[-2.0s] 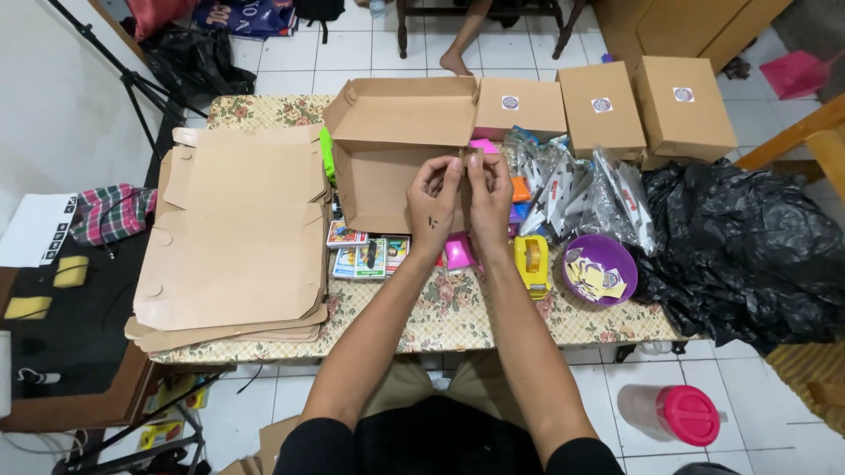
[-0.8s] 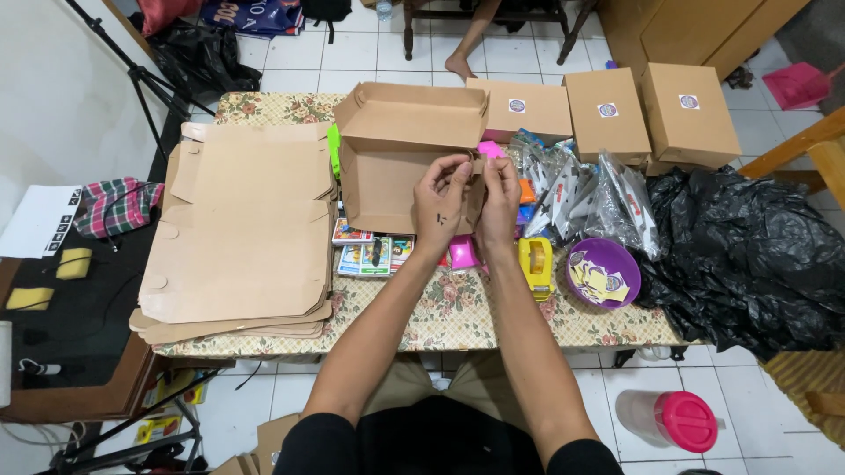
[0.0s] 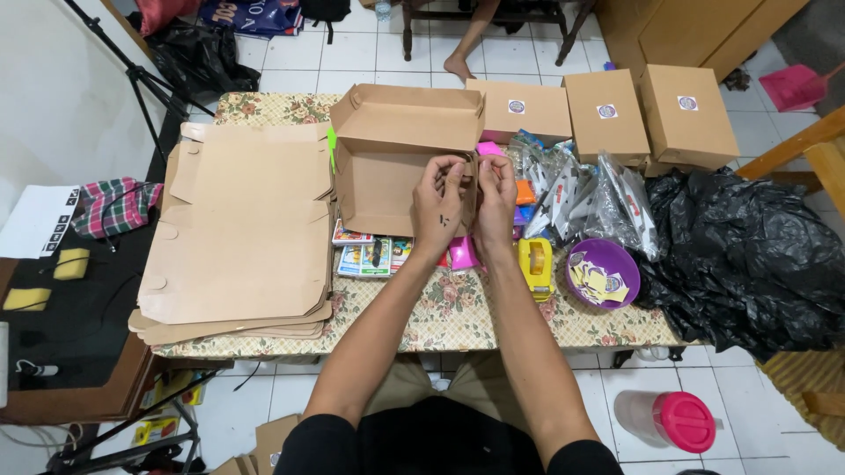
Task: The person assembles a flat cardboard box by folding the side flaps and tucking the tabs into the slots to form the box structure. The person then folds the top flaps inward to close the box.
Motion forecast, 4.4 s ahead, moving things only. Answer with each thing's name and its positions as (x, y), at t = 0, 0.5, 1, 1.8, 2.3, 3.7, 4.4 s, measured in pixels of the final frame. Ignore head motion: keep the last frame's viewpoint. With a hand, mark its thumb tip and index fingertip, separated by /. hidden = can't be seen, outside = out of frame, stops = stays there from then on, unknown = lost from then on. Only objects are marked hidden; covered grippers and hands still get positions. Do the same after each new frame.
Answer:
open brown cardboard box: (405, 150) (409, 151) (460, 141) (456, 145) (450, 134) (500, 148) (507, 149)
left hand: (458, 165)/(464, 161) (474, 166)/(474, 157) (427, 158)/(431, 142) (381, 140)/(402, 134) (381, 145)/(396, 125) (442, 165)/(436, 164) (443, 164)/(448, 167)
right hand: (487, 162)/(484, 161) (503, 156)/(486, 146) (519, 166)/(535, 141) (519, 159)/(522, 151) (493, 169)/(505, 156) (442, 179)/(438, 173) (457, 171)/(457, 164)

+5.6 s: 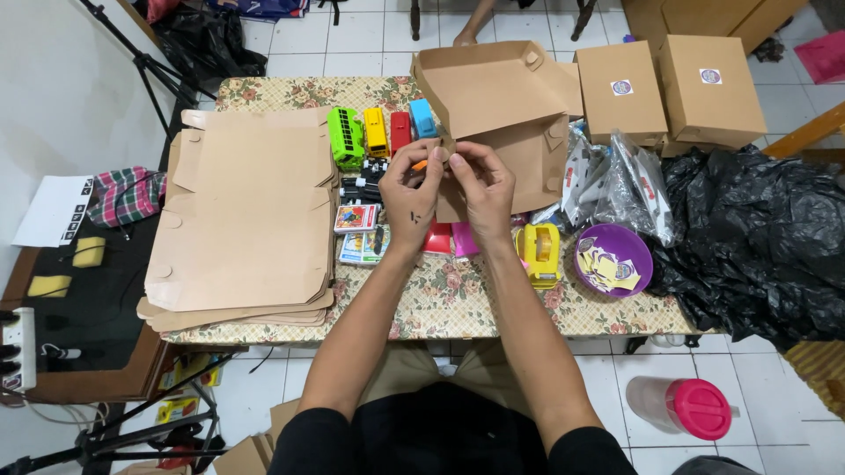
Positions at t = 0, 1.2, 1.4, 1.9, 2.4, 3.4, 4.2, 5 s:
open brown cardboard box: (506, 131) (505, 128) (505, 129) (504, 129) (510, 128) (506, 129) (486, 135) (466, 140)
left hand: (441, 152)/(445, 156) (441, 149)/(441, 154) (440, 150)/(440, 156) (443, 151)/(440, 157) (439, 154)/(440, 149) (437, 151)/(439, 139) (414, 145)/(433, 154) (410, 142)/(385, 116)
right hand: (451, 157)/(456, 146) (450, 158)/(455, 146) (450, 160)/(455, 149) (448, 160)/(451, 150) (448, 160)/(453, 148) (456, 156)/(459, 145) (430, 169)/(431, 166) (413, 186)/(418, 198)

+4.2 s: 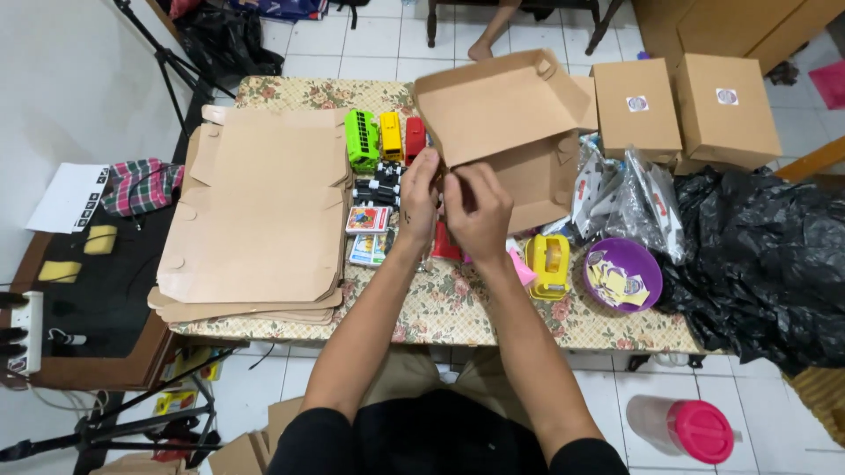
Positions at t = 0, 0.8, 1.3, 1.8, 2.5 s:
open brown cardboard box: (506, 146) (485, 150) (471, 164) (452, 227) (440, 238)
left hand: (434, 152)/(452, 162) (431, 149)/(407, 122) (405, 144)/(372, 120) (377, 179)/(370, 107) (380, 165)/(381, 99)
right hand: (448, 176)/(450, 174) (431, 192)/(434, 204) (542, 143)/(541, 140) (547, 161)/(570, 101) (540, 184)/(532, 143)

